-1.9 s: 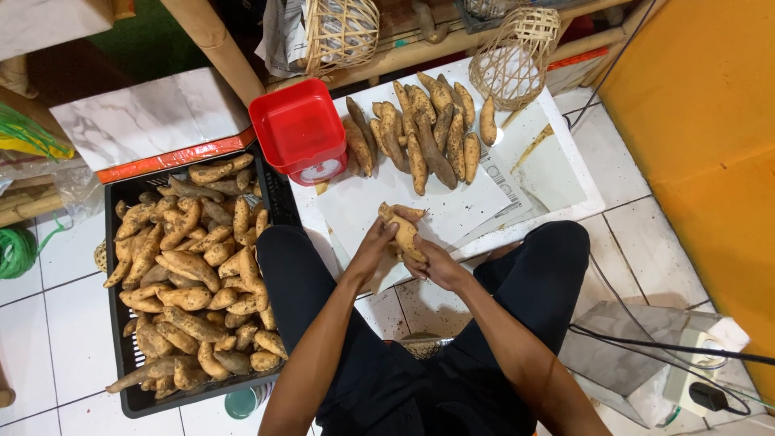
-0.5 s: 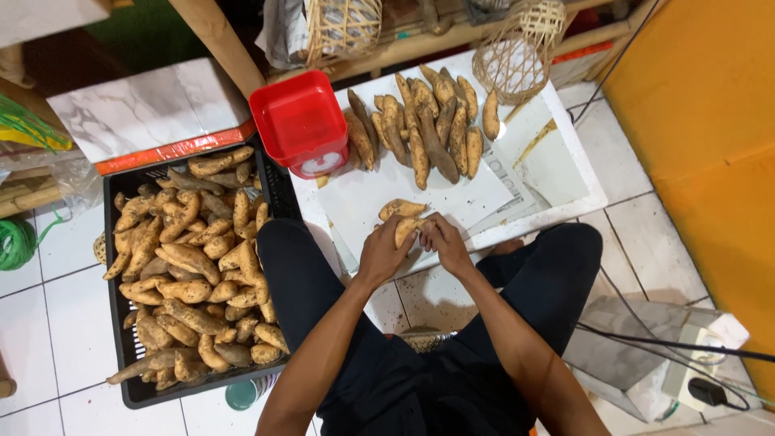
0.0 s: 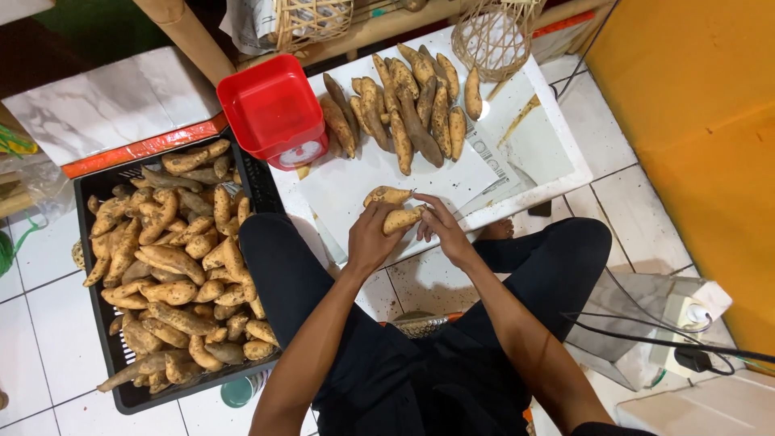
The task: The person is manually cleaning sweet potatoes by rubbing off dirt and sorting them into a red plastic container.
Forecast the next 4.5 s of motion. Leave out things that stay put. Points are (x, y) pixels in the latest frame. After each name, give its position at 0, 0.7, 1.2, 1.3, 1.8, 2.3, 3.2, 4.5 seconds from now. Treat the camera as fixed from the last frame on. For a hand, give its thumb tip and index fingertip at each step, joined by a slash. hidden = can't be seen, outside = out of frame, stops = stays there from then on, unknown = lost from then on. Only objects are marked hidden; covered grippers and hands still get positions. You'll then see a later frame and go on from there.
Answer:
curved tan sweet potato: (401, 219) (402, 221) (402, 224) (405, 227) (391, 216) (381, 198) (381, 231) (392, 205)
left hand: (408, 225)/(399, 209) (409, 228)/(399, 213) (406, 234)/(402, 214) (401, 236)/(406, 217) (378, 209)/(383, 213) (367, 200)/(368, 183) (378, 204)/(384, 213) (385, 199)/(387, 185)
right hand: (426, 211)/(415, 196) (419, 203)/(412, 224) (417, 201)/(413, 219) (414, 204)/(415, 228) (394, 219)/(398, 206) (396, 210)/(396, 190) (366, 224)/(369, 232) (387, 220)/(381, 209)

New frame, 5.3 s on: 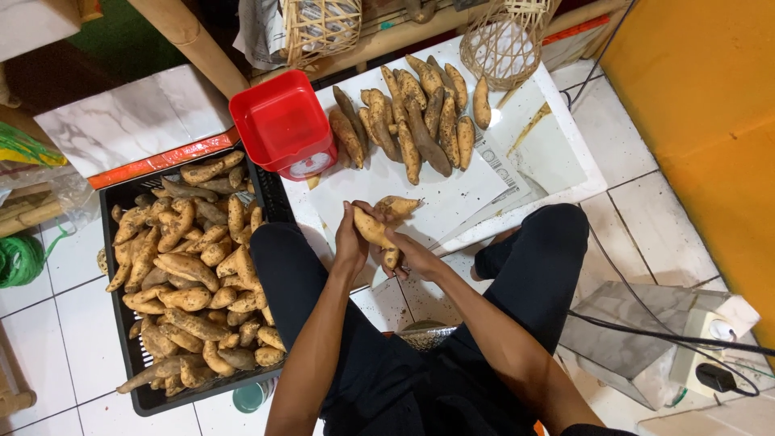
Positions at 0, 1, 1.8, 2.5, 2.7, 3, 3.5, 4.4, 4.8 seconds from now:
curved tan sweet potato: (375, 233) (380, 237) (380, 234) (382, 228) (380, 232) (388, 227) (386, 227) (390, 227) (387, 217)
left hand: (343, 200)/(370, 211) (381, 211)/(382, 216) (360, 202)/(377, 209) (394, 217)/(387, 201) (371, 206)/(386, 206) (375, 207)/(386, 205) (376, 210)/(375, 212) (387, 214)/(392, 204) (396, 216)/(388, 196)
right hand: (386, 229)/(373, 248) (385, 236)/(373, 252) (380, 241)/(371, 249) (392, 222)/(378, 244) (385, 231)/(375, 247) (393, 220)/(386, 241) (393, 228)/(383, 236) (398, 215)/(385, 246) (388, 233)/(386, 234)

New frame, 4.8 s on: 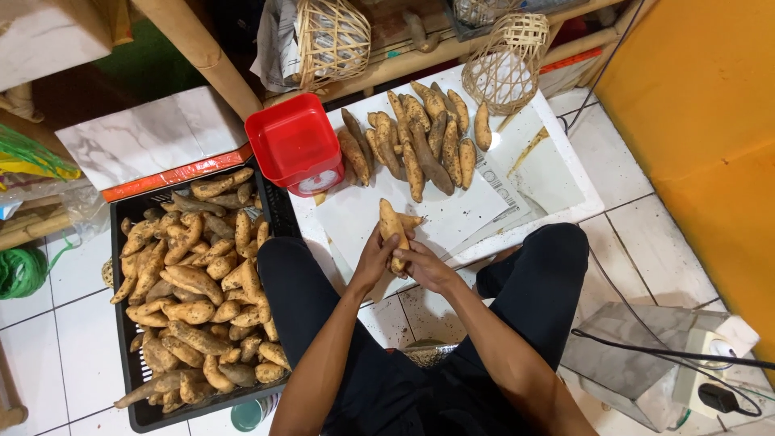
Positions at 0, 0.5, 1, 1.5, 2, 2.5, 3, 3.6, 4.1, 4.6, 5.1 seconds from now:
curved tan sweet potato: (392, 233) (387, 229) (404, 239) (404, 238) (411, 231) (409, 238) (412, 243) (414, 243) (411, 239) (414, 236) (420, 244)
left hand: (401, 232)/(393, 213) (393, 228)/(388, 213) (412, 238)/(417, 235) (399, 232)/(413, 249) (410, 240)/(415, 233) (419, 255)/(423, 262) (419, 266)/(423, 268) (416, 247)/(412, 256) (414, 247)/(422, 248) (417, 252)/(412, 235) (426, 261)/(423, 248)
right hand: (393, 248)/(391, 249) (418, 227)/(413, 219) (416, 223)/(407, 218) (398, 237)/(395, 221) (409, 226)/(403, 216) (391, 260)/(393, 233) (393, 256)/(396, 240) (389, 250)/(389, 234) (390, 252)/(390, 231) (402, 235)/(409, 210) (423, 223)/(435, 219)

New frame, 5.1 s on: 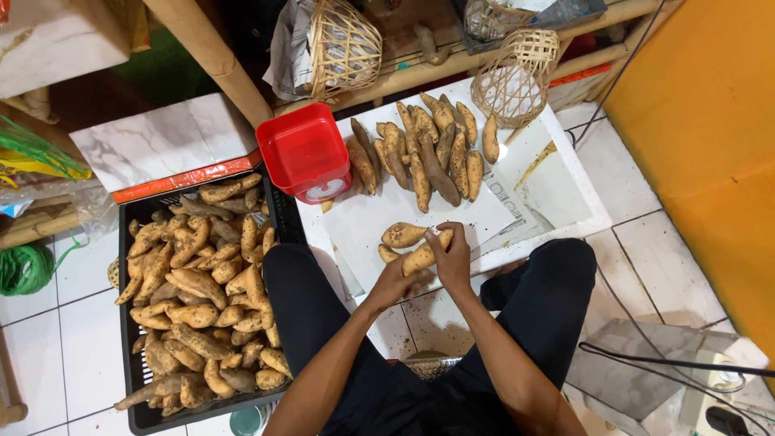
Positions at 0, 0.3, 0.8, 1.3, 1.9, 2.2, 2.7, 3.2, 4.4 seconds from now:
curved tan sweet potato: (425, 254) (426, 248) (428, 255) (409, 245) (414, 244) (417, 247) (421, 253) (414, 243) (420, 252)
left hand: (431, 272)/(428, 259) (437, 278)/(431, 261) (436, 276)/(439, 269) (399, 237)/(412, 267) (415, 248)/(418, 270) (425, 271)/(416, 250) (428, 266)/(416, 261) (417, 263)/(406, 243) (430, 266)/(421, 248)
right hand: (428, 233)/(441, 229) (409, 247)/(426, 225) (441, 220)/(411, 240) (404, 260)/(401, 234) (422, 233)/(415, 225) (398, 258)/(406, 235) (439, 226)/(419, 242) (401, 250)/(423, 208) (434, 227)/(426, 227)

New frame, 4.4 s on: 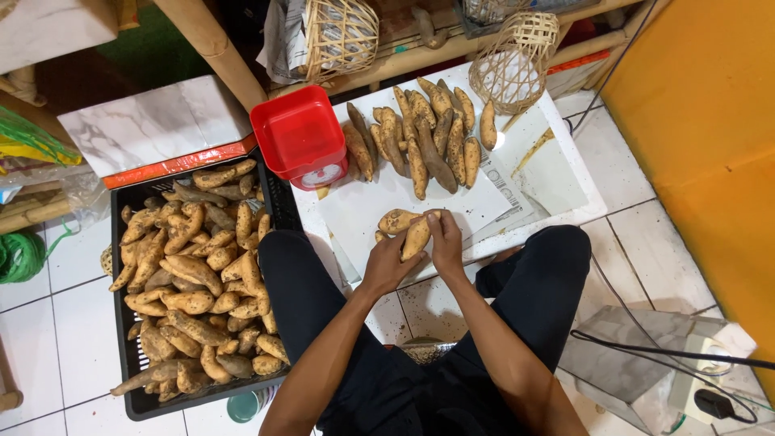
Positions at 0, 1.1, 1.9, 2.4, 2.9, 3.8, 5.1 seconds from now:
left hand: (427, 252)/(418, 233) (425, 259)/(414, 234) (418, 247)/(426, 245) (404, 231)/(419, 259) (425, 246)/(424, 264) (395, 228)/(409, 245) (385, 224)/(400, 243)
right hand: (432, 213)/(423, 213) (443, 212)/(444, 242) (445, 208)/(432, 219) (416, 225)/(414, 223) (438, 211)/(422, 215) stops

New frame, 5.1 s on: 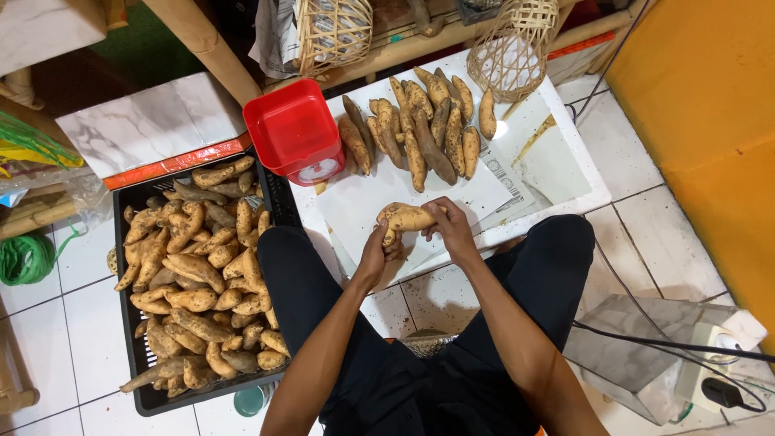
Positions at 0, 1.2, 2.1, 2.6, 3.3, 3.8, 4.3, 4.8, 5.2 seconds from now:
curved tan sweet potato: (406, 219) (403, 248) (397, 236) (397, 253) (399, 232) (397, 243) (398, 236) (401, 224) (388, 234)
left hand: (383, 218)/(398, 237) (388, 224)/(395, 240) (391, 219)/(392, 215) (386, 228)/(386, 242) (392, 215)/(391, 205) (369, 209)/(389, 227) (378, 214)/(385, 212) (389, 218)/(382, 224) (366, 216)/(368, 220)
right hand: (431, 204)/(424, 207) (410, 229)/(400, 262) (399, 232)/(392, 245) (405, 246)/(389, 265) (392, 235)/(395, 239) (411, 235)/(387, 253) (405, 221)/(402, 253) (407, 227)/(413, 228) (391, 252)/(398, 225)

